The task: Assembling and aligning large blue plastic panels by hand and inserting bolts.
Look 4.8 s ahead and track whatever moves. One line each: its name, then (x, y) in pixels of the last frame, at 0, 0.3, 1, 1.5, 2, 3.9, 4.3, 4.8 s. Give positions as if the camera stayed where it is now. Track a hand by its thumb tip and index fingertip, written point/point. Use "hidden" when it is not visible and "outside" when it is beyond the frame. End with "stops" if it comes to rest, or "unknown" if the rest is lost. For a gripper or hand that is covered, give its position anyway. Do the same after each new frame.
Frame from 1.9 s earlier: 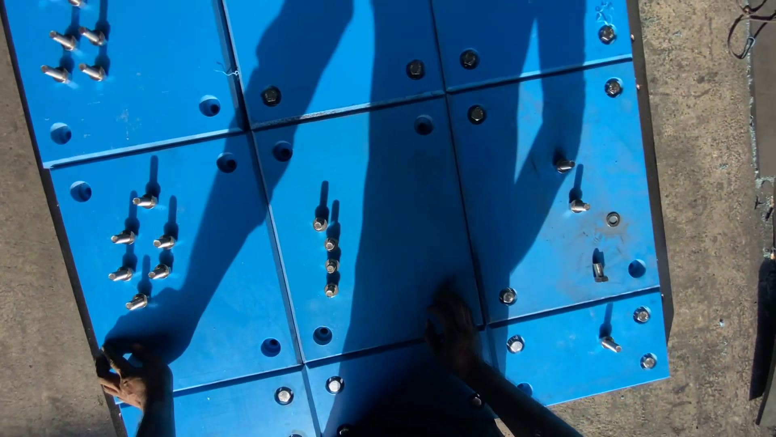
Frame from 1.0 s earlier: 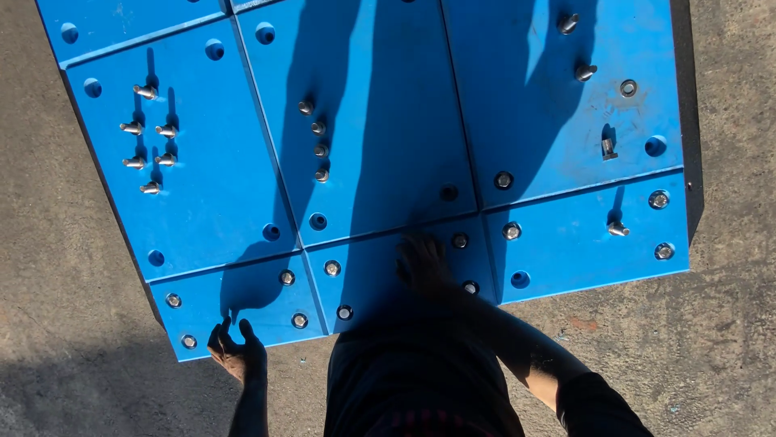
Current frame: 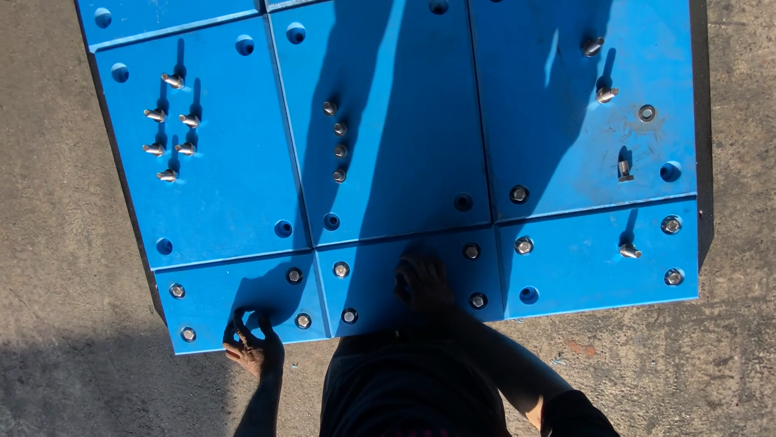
left hand: (266, 319)/(237, 310) (268, 326)/(240, 317) (260, 314)/(238, 305) (300, 266)/(294, 247) (322, 262)/(314, 240) (357, 280)/(342, 257) (351, 255)/(346, 241) (252, 340)/(252, 335)
right hand: (395, 290)/(400, 273) (395, 283)/(400, 270) (392, 270)/(394, 259) (394, 241)/(405, 217) (401, 250)/(414, 225) unknown

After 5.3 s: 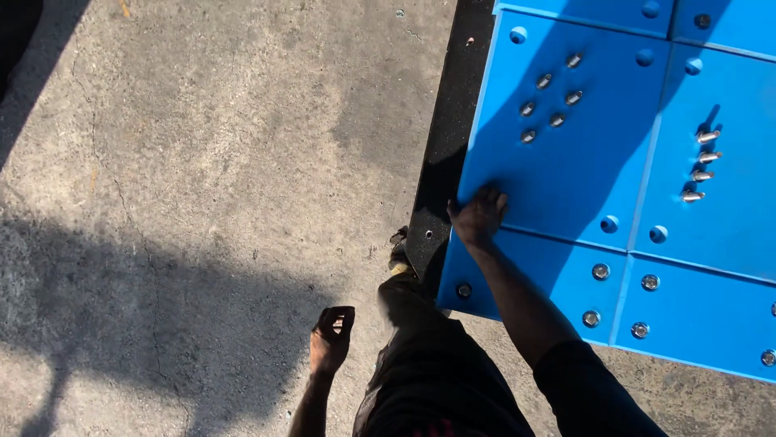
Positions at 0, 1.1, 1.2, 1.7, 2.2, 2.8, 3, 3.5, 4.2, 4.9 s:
large blue plastic panel: (567, 134) (583, 107) (602, 79) stops
large blue plastic panel: (718, 164) (718, 164) (718, 164) (718, 164) (725, 114) (719, 105) (702, 98) (713, 111) (744, 118) (696, 129)
left hand: (351, 316)/(350, 312) (369, 111)/(368, 110) (402, 85)/(399, 85) (624, 17)/(624, 9) (632, 52)/(656, 33) (621, 43)/(644, 24) (621, 31)/(638, 17) (630, 37)/(654, 17) (648, 21)/(688, 4) (606, 27)/(631, 16)
right hand: (449, 205)/(479, 195) (472, 203)/(494, 205) (497, 203)/(511, 207) (618, 188)/(628, 193) (605, 183)/(631, 195) (601, 178)/(627, 185) (603, 176)/(632, 182) (605, 174)/(629, 186) (616, 188)/(636, 197) (579, 217)/(606, 217)

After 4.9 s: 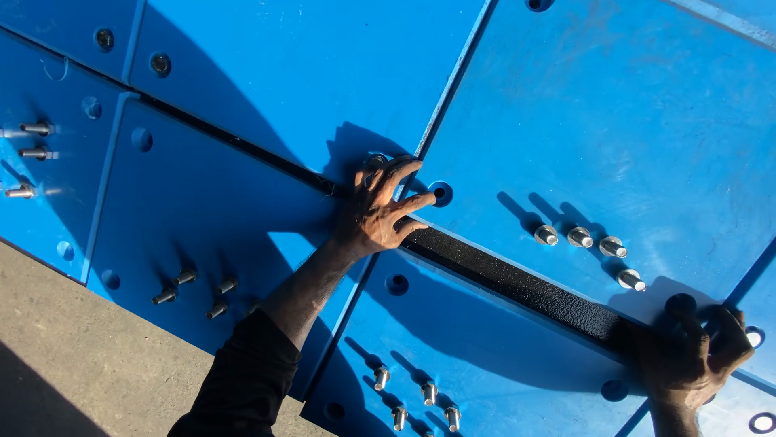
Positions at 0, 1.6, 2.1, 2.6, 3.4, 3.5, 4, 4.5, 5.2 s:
large blue plastic panel: (630, 152) (668, 124) (511, 269) stops
steel bolt with washer: (612, 248) (612, 248) (612, 248) (612, 248) (612, 248) (612, 248) (501, 371) (537, 165) (498, 127)
steel bolt with washer: (630, 280) (630, 280) (630, 280) (630, 280) (630, 280) (630, 280) (496, 402) (438, 369) (426, 326)
left hand: (425, 231)/(431, 202) (657, 285)/(625, 257) outside/(761, 395) outside (527, 410)/(501, 411) (518, 395)/(492, 397) (514, 392)/(501, 386) (464, 374)/(452, 363) (445, 322)/(435, 314)

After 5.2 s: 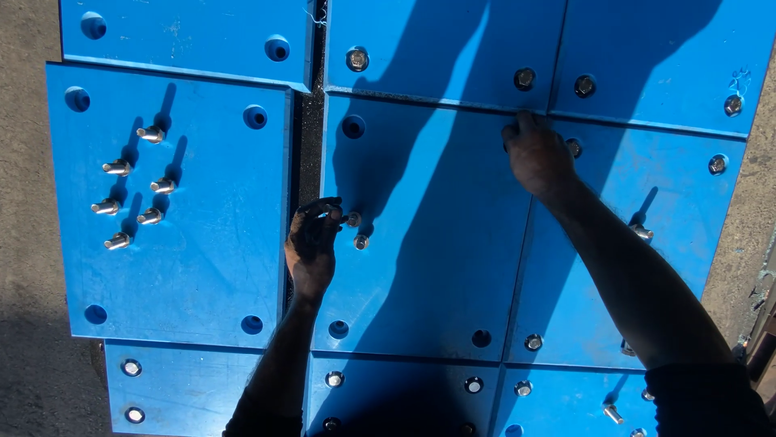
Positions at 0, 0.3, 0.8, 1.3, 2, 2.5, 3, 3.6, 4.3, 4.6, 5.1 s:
steel bolt with washer: (361, 242) (361, 242) (361, 242) (361, 242) (361, 242) (361, 242) (361, 242) (361, 243) (506, 325) (502, 318) (492, 325)
steel bolt with washer: (512, 137) (519, 144) (537, 141) (537, 142) (532, 141) (529, 131) (521, 122) (521, 132) (521, 132) (521, 132) hidden
steel bolt with washer: (325, 216) (329, 216) (339, 222) (336, 220) (343, 151) (377, 105) (370, 116) (369, 124) (366, 100) (370, 87) hidden
left hand: (336, 224)/(333, 210) (335, 222)/(330, 209) (341, 231)/(342, 222) (342, 224)/(339, 224) (345, 156)/(340, 141) (371, 124)/(374, 119) (366, 115)/(363, 114) (364, 118)/(359, 105) (364, 107)/(363, 94) (369, 123)/(368, 104) (353, 173)/(348, 161)
right hand: (515, 145)/(518, 134) (521, 147)/(523, 136) (533, 148)/(547, 140) (533, 142)/(551, 135) (528, 143)/(550, 147) (527, 132)/(550, 152) (520, 117)/(542, 133) (364, 249)/(365, 234) (503, 331)/(511, 313) (501, 323)/(511, 311) (490, 324)/(494, 316)

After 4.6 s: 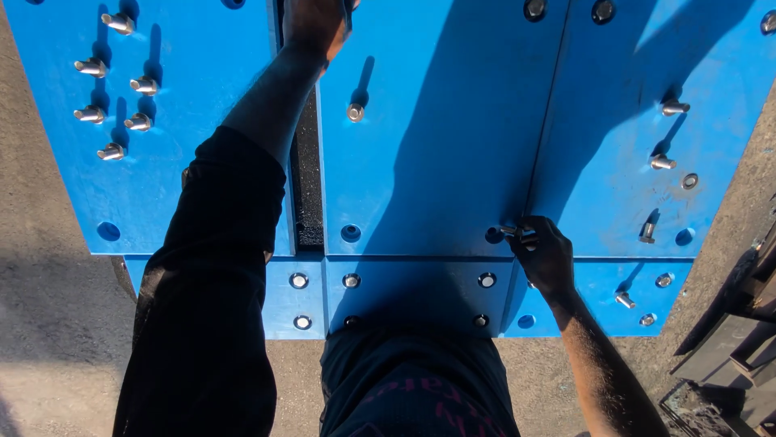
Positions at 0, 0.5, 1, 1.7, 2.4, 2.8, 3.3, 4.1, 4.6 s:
steel bolt with washer: (510, 231) (501, 236) (497, 223) (493, 210) (497, 213) (492, 219) (492, 215) (496, 219) (500, 218)
left hand: (353, 42)/(349, 19) (342, 86)/(336, 71) (327, 219)/(323, 209) (330, 224)/(328, 217) (324, 183)/(322, 176) (351, 123)/(347, 114) (356, 96)/(347, 87) (347, 93)/(339, 86) (346, 94)/(338, 87)
right hand: (508, 238)/(518, 224) (498, 240)/(502, 231) (496, 223)/(498, 218) (494, 215)/(502, 209) (492, 214)/(510, 212) (488, 214)/(508, 215) (497, 221)/(503, 213) (496, 221)/(510, 211) (502, 222)/(513, 209)

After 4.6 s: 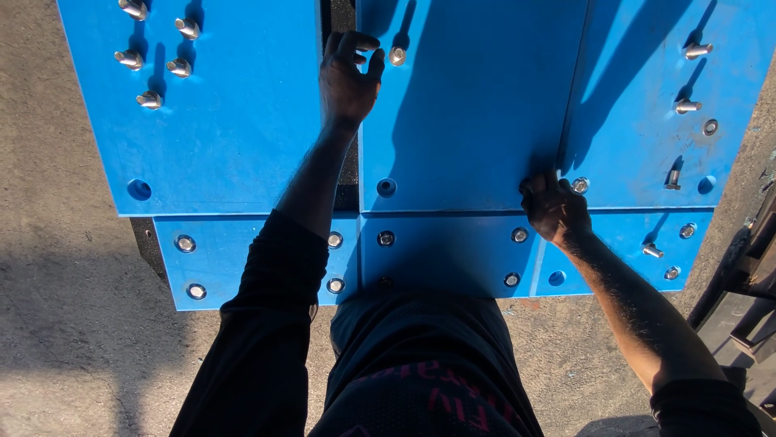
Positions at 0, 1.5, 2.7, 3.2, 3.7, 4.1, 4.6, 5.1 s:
steel bolt with washer: (398, 56) (394, 62) (365, 239) (361, 201) (363, 191) (372, 181) stops
steel bolt with washer: (526, 187) (524, 191) (494, 209) stops
left hand: (381, 56)/(374, 48) (402, 60)/(408, 44) (371, 237)/(371, 222) (346, 239)/(345, 225) (330, 253)/(330, 240) (324, 259)/(325, 247) (312, 267)/(315, 255) (309, 271)/(311, 259)
right hand: (525, 194)/(535, 182) (521, 195)/(530, 183) (378, 240)/(381, 223) (378, 199)/(375, 183) (379, 187)/(375, 174) (380, 178)/(393, 167) (376, 179)/(394, 167) (376, 178)/(394, 160)

